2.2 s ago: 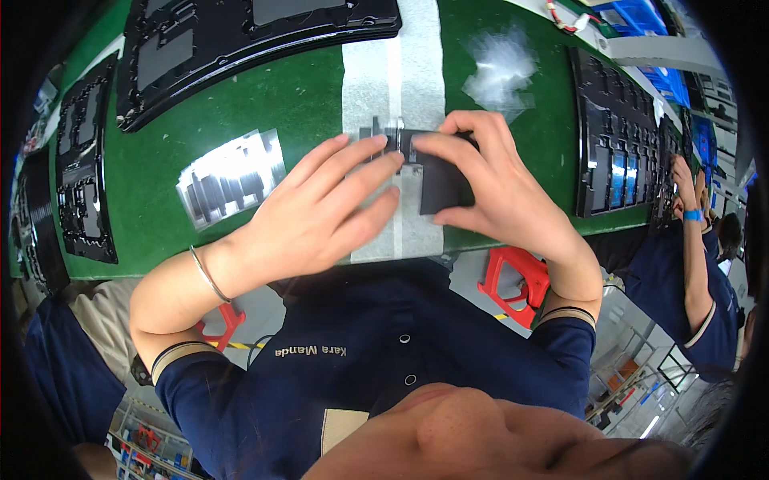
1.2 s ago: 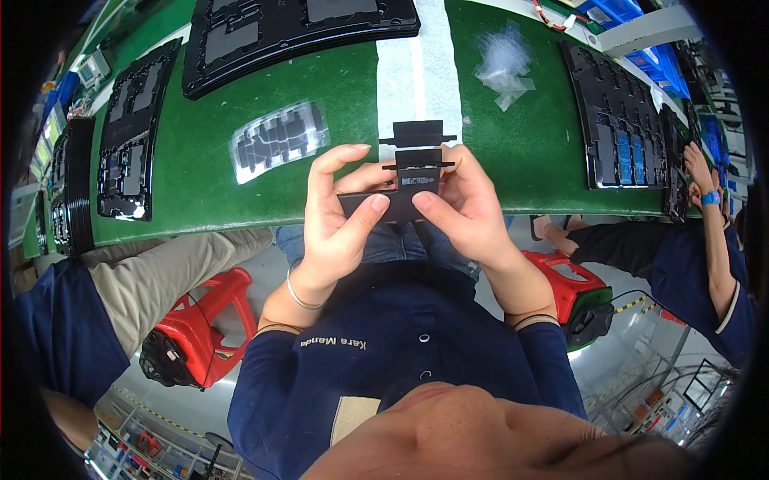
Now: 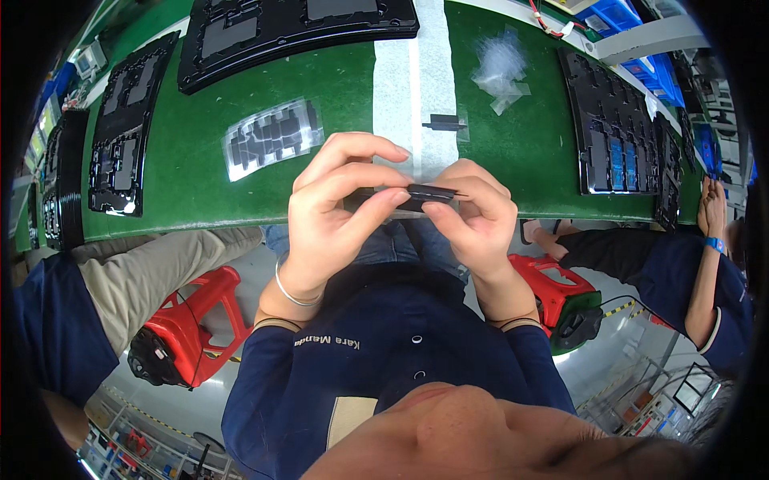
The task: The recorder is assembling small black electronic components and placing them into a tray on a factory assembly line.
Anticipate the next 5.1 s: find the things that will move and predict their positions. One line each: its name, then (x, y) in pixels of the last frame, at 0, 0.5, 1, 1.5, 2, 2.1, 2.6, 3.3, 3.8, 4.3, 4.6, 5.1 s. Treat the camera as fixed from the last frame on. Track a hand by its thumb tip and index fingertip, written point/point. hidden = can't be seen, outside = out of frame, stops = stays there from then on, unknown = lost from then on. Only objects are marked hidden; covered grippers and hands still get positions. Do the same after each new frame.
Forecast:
black L-shaped battery: (402, 202) (438, 152) (410, 201) (413, 201) (415, 196) (416, 201) (396, 189) (387, 195) (396, 187) (390, 184) (393, 179) (397, 179)
black tabbed adhesive strip: (433, 192) (423, 182) (414, 172) (416, 180) (412, 166) (424, 175) (435, 158) hidden hidden hidden hidden hidden
left hand: (401, 195)/(398, 178) (487, 262)/(440, 165) (394, 202)/(375, 122) (393, 212)/(383, 151) (397, 205)/(350, 134) (398, 208)/(357, 130) (364, 198)/(378, 173) (359, 196)/(376, 175) (362, 181)/(385, 168) (366, 185)/(379, 166) (364, 180)/(379, 159) (372, 179)/(389, 158)
right hand: (419, 210)/(430, 195) (431, 173)/(453, 162) (421, 202)/(437, 181) (434, 191)/(441, 171) (445, 192)/(438, 155) (441, 179)/(440, 169) (422, 179)/(434, 169) (416, 199)/(426, 151) (428, 198)/(438, 159) (434, 163)/(432, 162) (443, 144)/(434, 149) (441, 148)/(435, 153)

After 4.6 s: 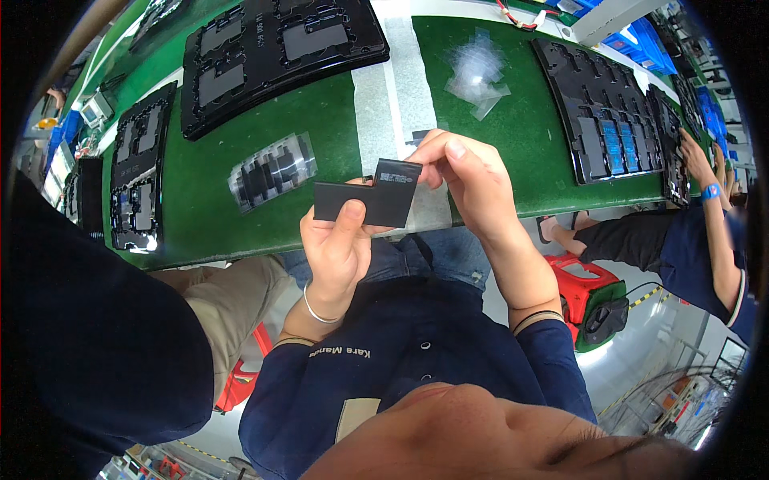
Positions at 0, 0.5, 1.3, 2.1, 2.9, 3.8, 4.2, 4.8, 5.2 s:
black L-shaped battery: (375, 200) (379, 200) (387, 183) outside stops
black L-shaped battery: (221, 32) (221, 32) (221, 32) (221, 32) (221, 32) (221, 32) (207, 43) (198, 36) (351, 98)
black tabbed adhesive strip: (421, 137) (421, 137) (421, 137) (417, 163) (395, 120) (394, 147) stops
left hand: (354, 204)/(367, 182) (361, 202)/(375, 180) (365, 187)/(357, 175) (297, 8)/outside (374, 125)/(381, 118) (372, 126)/(377, 95) (216, 36)/(210, 30) (208, 39)/(195, 30) (337, 90)/(331, 65)
right hand: (421, 160)/(414, 167) (420, 165)/(415, 170) (437, 172)/(437, 154) (425, 223)/(423, 171) (418, 108)/(400, 109) (470, 81)/(482, 68) (475, 116)/(480, 78) (451, 88)/(460, 67) (370, 121)/(366, 94)

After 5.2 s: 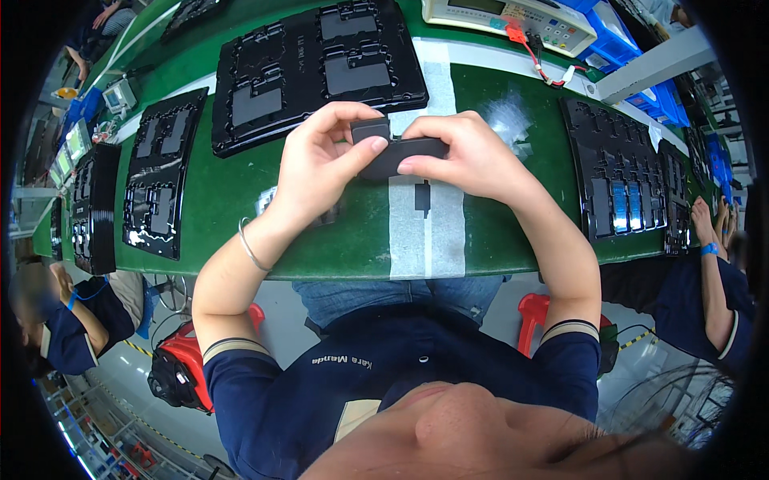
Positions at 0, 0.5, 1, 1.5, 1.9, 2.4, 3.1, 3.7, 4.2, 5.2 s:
black L-shaped battery: (394, 152) (420, 196) (402, 162) (399, 163) (449, 165) (468, 209) (462, 211) stops
black tabbed adhesive strip: (422, 197) (422, 197) (422, 197) (422, 197) (423, 197) (424, 199) (428, 212) (430, 215) (430, 215) (430, 208)
left hand: (380, 138)/(376, 111) (401, 191)/(394, 214) (380, 163)/(396, 178) (378, 163)/(396, 167) (394, 220)/(413, 197) (392, 249)/(416, 211) (388, 253)/(409, 223) (388, 255)/(410, 227) (386, 254)/(409, 228) (389, 254)/(415, 219)
right hand: (405, 172)/(404, 142) (429, 155)/(427, 169) (432, 173)/(427, 157) (430, 172)/(428, 158) (473, 173)/(470, 158) (480, 265)/(467, 212) (473, 261)/(459, 212) (471, 264)/(457, 216) stops

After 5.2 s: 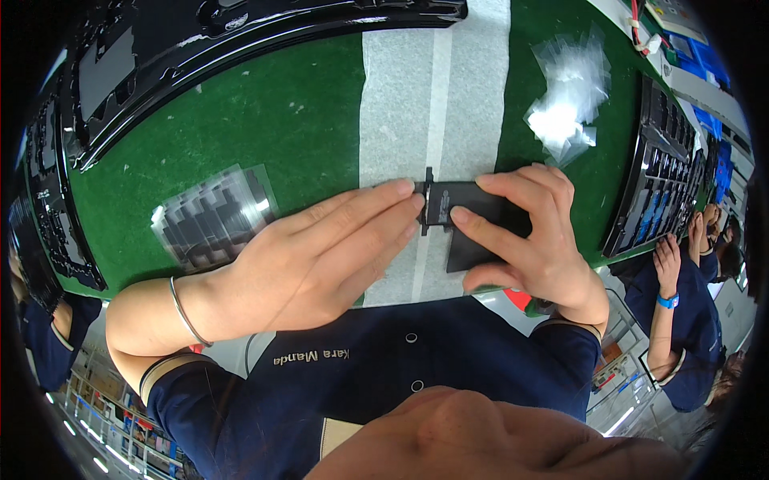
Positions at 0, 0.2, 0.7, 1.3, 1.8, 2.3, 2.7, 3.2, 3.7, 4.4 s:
black L-shaped battery: (473, 221) (475, 215) (430, 289) (412, 324) (367, 274) (407, 283) (424, 284) (472, 290) (442, 261) (409, 312)
black tabbed adhesive strip: (424, 200) (418, 189) (465, 239) (445, 312) (386, 258) (421, 296) (425, 302) (457, 276) (485, 251) (443, 297)
left hand: (359, 264)/(399, 221) (361, 257)/(404, 223) (398, 320)/(337, 278) (393, 324)/(357, 277) (345, 280)/(299, 243) (380, 283)/(373, 255) (389, 282)/(391, 286) (465, 312)/(462, 287) (441, 301)/(427, 273) (393, 307)/(385, 268)
right hand: (476, 277)/(465, 217) (471, 263)/(462, 199) (464, 281)/(474, 259) (479, 310)/(495, 297) (565, 124)/(584, 141) (413, 297)/(424, 275) (414, 298)/(423, 283) (451, 273)/(475, 274) (450, 266)/(464, 254) (449, 309)/(471, 302)

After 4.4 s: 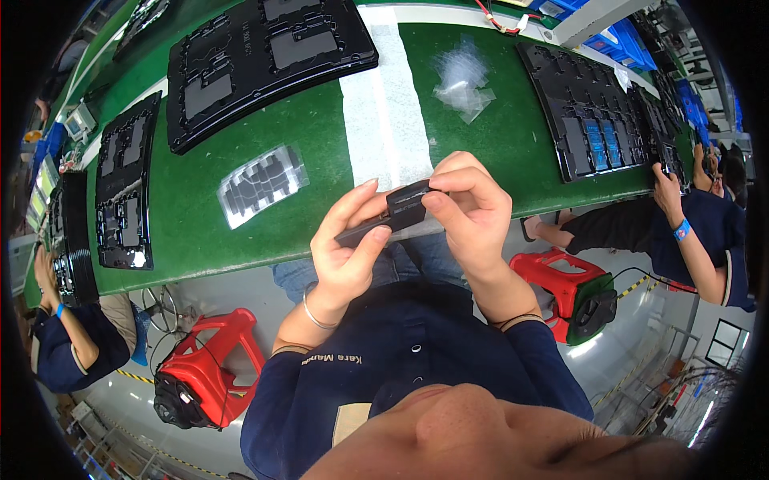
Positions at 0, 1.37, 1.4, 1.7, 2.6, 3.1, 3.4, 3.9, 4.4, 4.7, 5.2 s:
black L-shaped battery: (390, 217) (390, 221) (389, 223) (390, 215) (388, 213) (379, 218) (376, 216) (379, 219) (211, 66) (203, 44) hidden
left hand: (383, 231)/(366, 183) (367, 230)/(377, 209) (367, 228)/(376, 207) (367, 222)/(373, 206) (356, 216)/(369, 202) (355, 222)/(368, 208) (343, 219)/(363, 205) (374, 224)/(385, 213) (208, 82)/(202, 70) (201, 50)/(200, 41) outside
right hand: (417, 203)/(426, 183) (415, 211)/(427, 207) (412, 213)/(422, 208) (411, 203)/(415, 187) (437, 213)/(443, 176) (412, 195)/(417, 187) (438, 182)/(419, 188) (405, 188)/(415, 195) (409, 212)/(407, 210) (399, 221)/(401, 220) (385, 236)/(391, 232)

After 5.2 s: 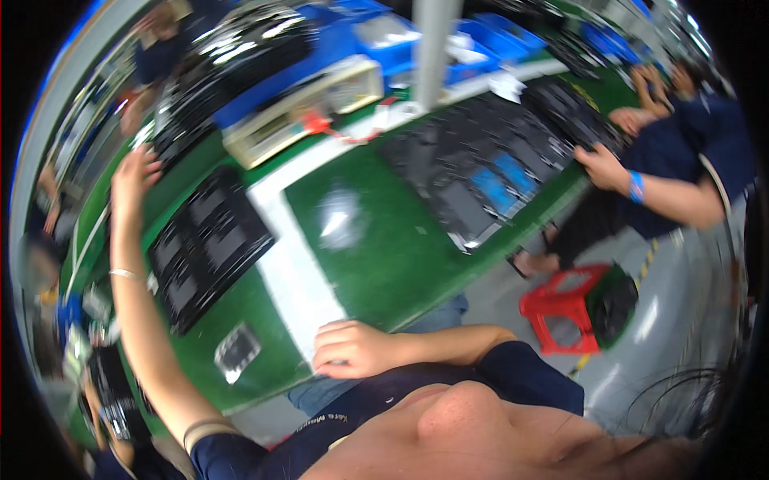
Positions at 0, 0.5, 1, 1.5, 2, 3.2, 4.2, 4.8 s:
black plastic battery tray: hidden (209, 46) (163, 67) (129, 86) (114, 218) (215, 257) (212, 263) (209, 260)
left hand: (140, 148)/(146, 150) (146, 102)/(158, 103) (118, 96)/(125, 87) (93, 134)/(100, 126) (98, 298)/(102, 291) (210, 314)/(236, 293) (226, 313)/(244, 312) (228, 307)/(246, 306)
right hand: (322, 370)/(326, 366) (327, 393)/(335, 385) (327, 396)/(341, 384) (327, 392)/(333, 384) (319, 373)/(322, 372) (266, 212)/(253, 191) (259, 220)/(261, 199) (269, 234)/(265, 201)

